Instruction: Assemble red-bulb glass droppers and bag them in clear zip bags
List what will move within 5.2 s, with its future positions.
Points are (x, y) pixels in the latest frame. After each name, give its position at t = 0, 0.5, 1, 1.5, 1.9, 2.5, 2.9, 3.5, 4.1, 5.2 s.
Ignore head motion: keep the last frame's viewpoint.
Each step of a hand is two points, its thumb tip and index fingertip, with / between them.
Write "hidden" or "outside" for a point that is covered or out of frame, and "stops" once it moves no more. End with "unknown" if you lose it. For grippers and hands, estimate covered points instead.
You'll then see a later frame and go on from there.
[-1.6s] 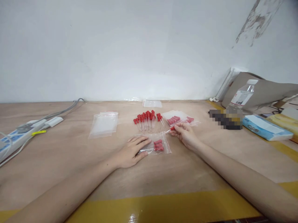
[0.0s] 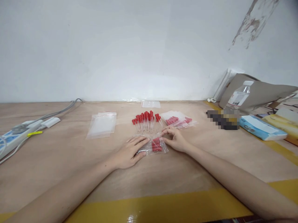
clear zip bag: (152, 144) (153, 144) (153, 145) (153, 145) (153, 145) (153, 144) (153, 144) (152, 143) (153, 145) (122, 123)
red-bulb glass dropper: hidden hidden hidden (159, 121) (162, 117) (168, 131) (161, 140) (153, 140) (151, 140) hidden
right hand: (161, 139)/(161, 137) (162, 136)/(163, 139) (164, 140)/(159, 143) (161, 118)/(162, 116) (161, 117)/(163, 111) (171, 129)/(172, 126) (164, 142)/(165, 139) (159, 134)/(163, 140) (160, 138)/(164, 140) (115, 130)/(117, 131)

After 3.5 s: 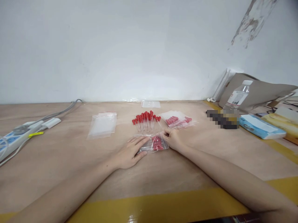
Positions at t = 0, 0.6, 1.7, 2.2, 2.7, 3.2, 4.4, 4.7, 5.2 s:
clear zip bag: (153, 142) (153, 144) (123, 123) stops
clear zip bag: (102, 125) (102, 125) (103, 124) (114, 118) (150, 150) (150, 149) (155, 147) stops
red-bulb glass dropper: hidden hidden hidden hidden (171, 126) (169, 131) (157, 146) stops
left hand: (147, 153)/(152, 138) (146, 153)/(152, 141) (103, 128)/(100, 128) (113, 122)/(115, 114) (144, 156)/(150, 146) (146, 156)/(152, 140) (145, 155)/(152, 144) stops
right hand: (159, 134)/(163, 140) (160, 138)/(164, 140) (116, 130)/(118, 131) unknown

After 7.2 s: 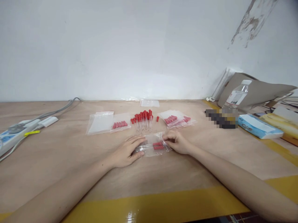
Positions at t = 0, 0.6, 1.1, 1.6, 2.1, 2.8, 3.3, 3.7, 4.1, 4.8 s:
red-bulb glass dropper: (157, 123) (157, 123) (172, 118) (167, 131) (154, 141) (153, 143) (153, 143) (153, 143) (153, 143) hidden
red-bulb glass dropper: hidden hidden hidden hidden hidden (152, 119) (160, 119) (173, 127) (171, 132) (155, 139)
left hand: (144, 153)/(148, 141) (143, 151)/(138, 151) (144, 153)/(148, 140) (144, 153)/(147, 138) (144, 153)/(148, 139) (144, 153)/(149, 143) (144, 153)/(149, 143) unknown
right hand: (164, 142)/(161, 144) (156, 117)/(159, 119) (174, 109)/(176, 110) (172, 125)/(174, 127) (161, 138)/(162, 137) (154, 113)/(155, 110) (158, 111)/(157, 111) (178, 119)/(180, 119) (176, 126)/(177, 125) (162, 136)/(161, 135)

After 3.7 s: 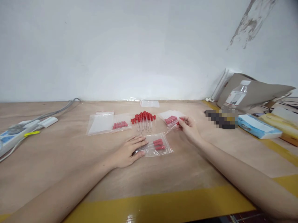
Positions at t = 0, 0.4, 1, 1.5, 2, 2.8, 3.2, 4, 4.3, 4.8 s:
red-bulb glass dropper: (174, 127) (171, 132) (155, 140) (153, 142) (153, 142) (153, 142) (153, 142) hidden hidden hidden
red-bulb glass dropper: hidden hidden hidden (153, 122) (153, 123) (177, 127) (172, 131) (161, 137) (157, 138) (152, 139)
right hand: (178, 119)/(180, 119) (176, 127)/(178, 126) (162, 136)/(161, 136) (165, 128)/(163, 129) (150, 121)/(149, 119) (177, 126)/(182, 121) (170, 130)/(176, 126) (166, 137)/(165, 132) (162, 138)/(160, 137) (159, 136)/(158, 139)

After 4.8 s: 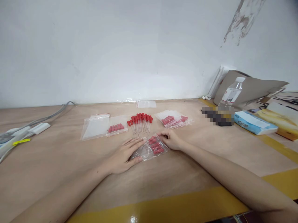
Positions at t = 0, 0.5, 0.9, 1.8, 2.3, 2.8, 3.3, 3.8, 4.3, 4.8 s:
clear zip bag: (150, 147) (151, 146) (145, 138) (117, 125) stops
clear zip bag: (95, 127) (95, 127) (95, 127) (95, 127) (101, 123) (148, 148) (153, 150) (152, 149) stops
red-bulb glass dropper: (149, 141) (150, 140) (146, 131) hidden hidden hidden hidden hidden hidden hidden
red-bulb glass dropper: hidden hidden hidden (150, 123) (150, 124) (154, 119) (172, 126) (170, 130) (160, 143) (160, 144)
left hand: (142, 159)/(146, 141) (141, 158)/(146, 141) (133, 140)/(129, 130) (104, 122)/(95, 120) (95, 123)/(95, 125) (140, 154)/(145, 141) (146, 163)/(152, 156) (145, 161)/(152, 148) (145, 160)/(152, 144) (145, 159)/(155, 150)
right hand: (157, 137)/(155, 140) (158, 139)/(159, 140) (157, 134)/(154, 132) (156, 141)/(158, 140) (149, 126)/(150, 122) (154, 125)/(154, 114) (168, 133)/(175, 118) (168, 129)/(174, 127) (161, 145)/(162, 143) (163, 145)/(162, 143)

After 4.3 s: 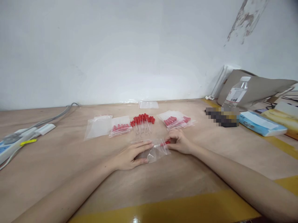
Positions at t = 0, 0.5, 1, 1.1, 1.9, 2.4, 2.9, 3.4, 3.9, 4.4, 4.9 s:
red-bulb glass dropper: (163, 144) (163, 145) (160, 148) (159, 148) (157, 151) stops
red-bulb glass dropper: hidden hidden hidden (153, 124) (153, 124) (163, 118) (174, 133) (160, 145) (157, 149) stops
left hand: (147, 161)/(155, 145) (147, 160)/(157, 152) (144, 158)/(150, 145) (143, 159)/(150, 146) (142, 154)/(147, 147) (142, 156)/(149, 148) (142, 156)/(149, 148) (144, 158)/(149, 142) (144, 158)/(146, 149) (143, 159)/(147, 150) (143, 159)/(149, 148)
right hand: (164, 146)/(164, 144) (166, 147)/(164, 145) (167, 151)/(163, 148) (168, 150)/(161, 146) (151, 122)/(151, 120) (159, 120)/(162, 108) (176, 128)/(178, 126) (167, 144)/(165, 141) (168, 147)/(165, 145) (161, 123)/(160, 125) (153, 113)/(154, 115)

